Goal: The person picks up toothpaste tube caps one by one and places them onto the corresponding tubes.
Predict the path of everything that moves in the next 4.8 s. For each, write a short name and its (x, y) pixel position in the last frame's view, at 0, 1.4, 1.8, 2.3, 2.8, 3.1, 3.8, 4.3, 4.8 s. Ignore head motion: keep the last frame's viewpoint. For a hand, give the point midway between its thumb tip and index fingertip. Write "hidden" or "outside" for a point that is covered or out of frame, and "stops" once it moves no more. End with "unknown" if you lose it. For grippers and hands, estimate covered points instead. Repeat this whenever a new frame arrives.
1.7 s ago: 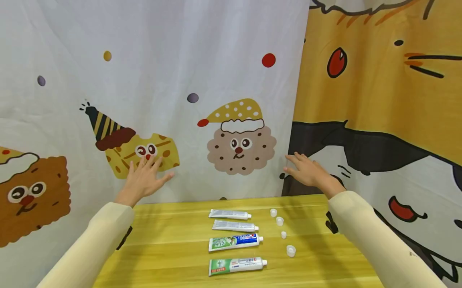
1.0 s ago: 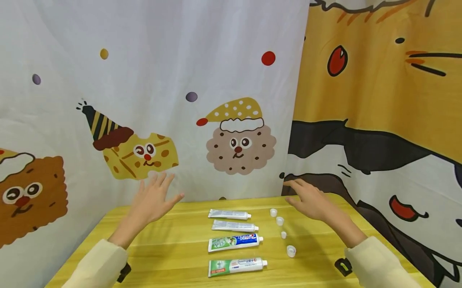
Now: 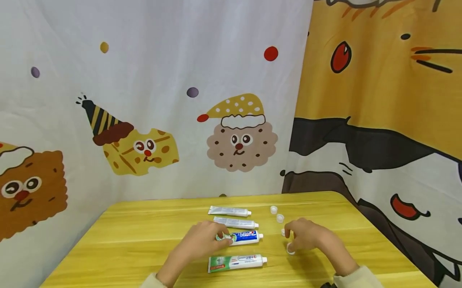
green and white toothpaste tube: (237, 262) (238, 262) (238, 260) (240, 251) stops
large white cap: (290, 249) (288, 248) (283, 243) (279, 235) (275, 231) (275, 230) (274, 228) (271, 225) (269, 225)
left hand: (232, 243) (233, 269) (231, 267) (241, 259) (244, 256) stops
right hand: (289, 246) (288, 250) (283, 245) (277, 237) (274, 234) (273, 234) (271, 230) (267, 227) (267, 227)

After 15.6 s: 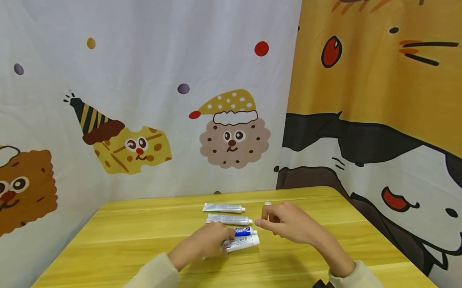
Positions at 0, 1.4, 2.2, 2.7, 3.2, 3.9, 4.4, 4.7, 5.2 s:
silver toothpaste tube: (229, 219) (230, 221) (232, 220) (232, 220) (237, 205) (240, 233) (242, 244) (239, 243) (238, 244)
small white cap: hidden (278, 227) (277, 228) (274, 218) (272, 206) (260, 205) (259, 207) (258, 208) (253, 210)
left hand: (230, 253) (225, 220) (228, 223) (230, 223) (236, 210) (241, 242) (242, 253) stops
right hand: (263, 226) (279, 209) (279, 233) (282, 228) (270, 210) (259, 210) (259, 209) (259, 210) (254, 213)

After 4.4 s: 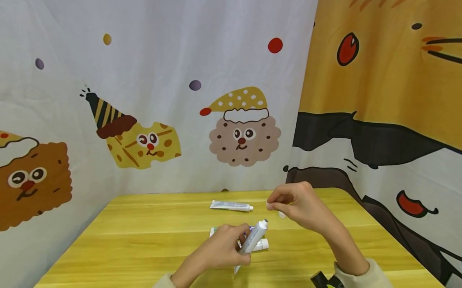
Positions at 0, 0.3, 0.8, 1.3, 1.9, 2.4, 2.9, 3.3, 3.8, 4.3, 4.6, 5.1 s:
silver toothpaste tube: (250, 242) (248, 242) (247, 243) (247, 244) (248, 246) (250, 247) (250, 248) (251, 250) (250, 252) (249, 252) (250, 250) (250, 248)
small white cap: (269, 206) (268, 207) (263, 209) (258, 215) (254, 220) (252, 225) hidden hidden hidden hidden hidden (257, 219)
right hand: (269, 209) (269, 209) (263, 212) (258, 219) (252, 225) (251, 227) (246, 232) (244, 236) (242, 238) (241, 238) (245, 231) (254, 223)

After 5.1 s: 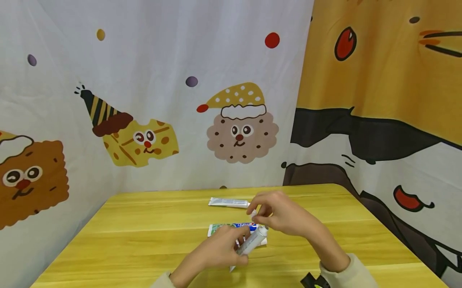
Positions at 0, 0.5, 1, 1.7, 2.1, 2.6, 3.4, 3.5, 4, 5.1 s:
silver toothpaste tube: (248, 245) (249, 244) (250, 244) (249, 245) (251, 246) (257, 270) (263, 274) (263, 274) (263, 268) (239, 243)
small white cap: (254, 216) (258, 209) (256, 211) (250, 220) (249, 222) (251, 223) (254, 224) (254, 223) (265, 211) (262, 216)
left hand: (250, 254) (249, 253) (251, 251) (252, 251) (252, 252) (248, 261) (260, 278) (261, 281) (260, 280) (243, 250)
right hand: (252, 220) (255, 213) (254, 216) (248, 223) (246, 225) (239, 235) (252, 226) (253, 225) (265, 214) (264, 220)

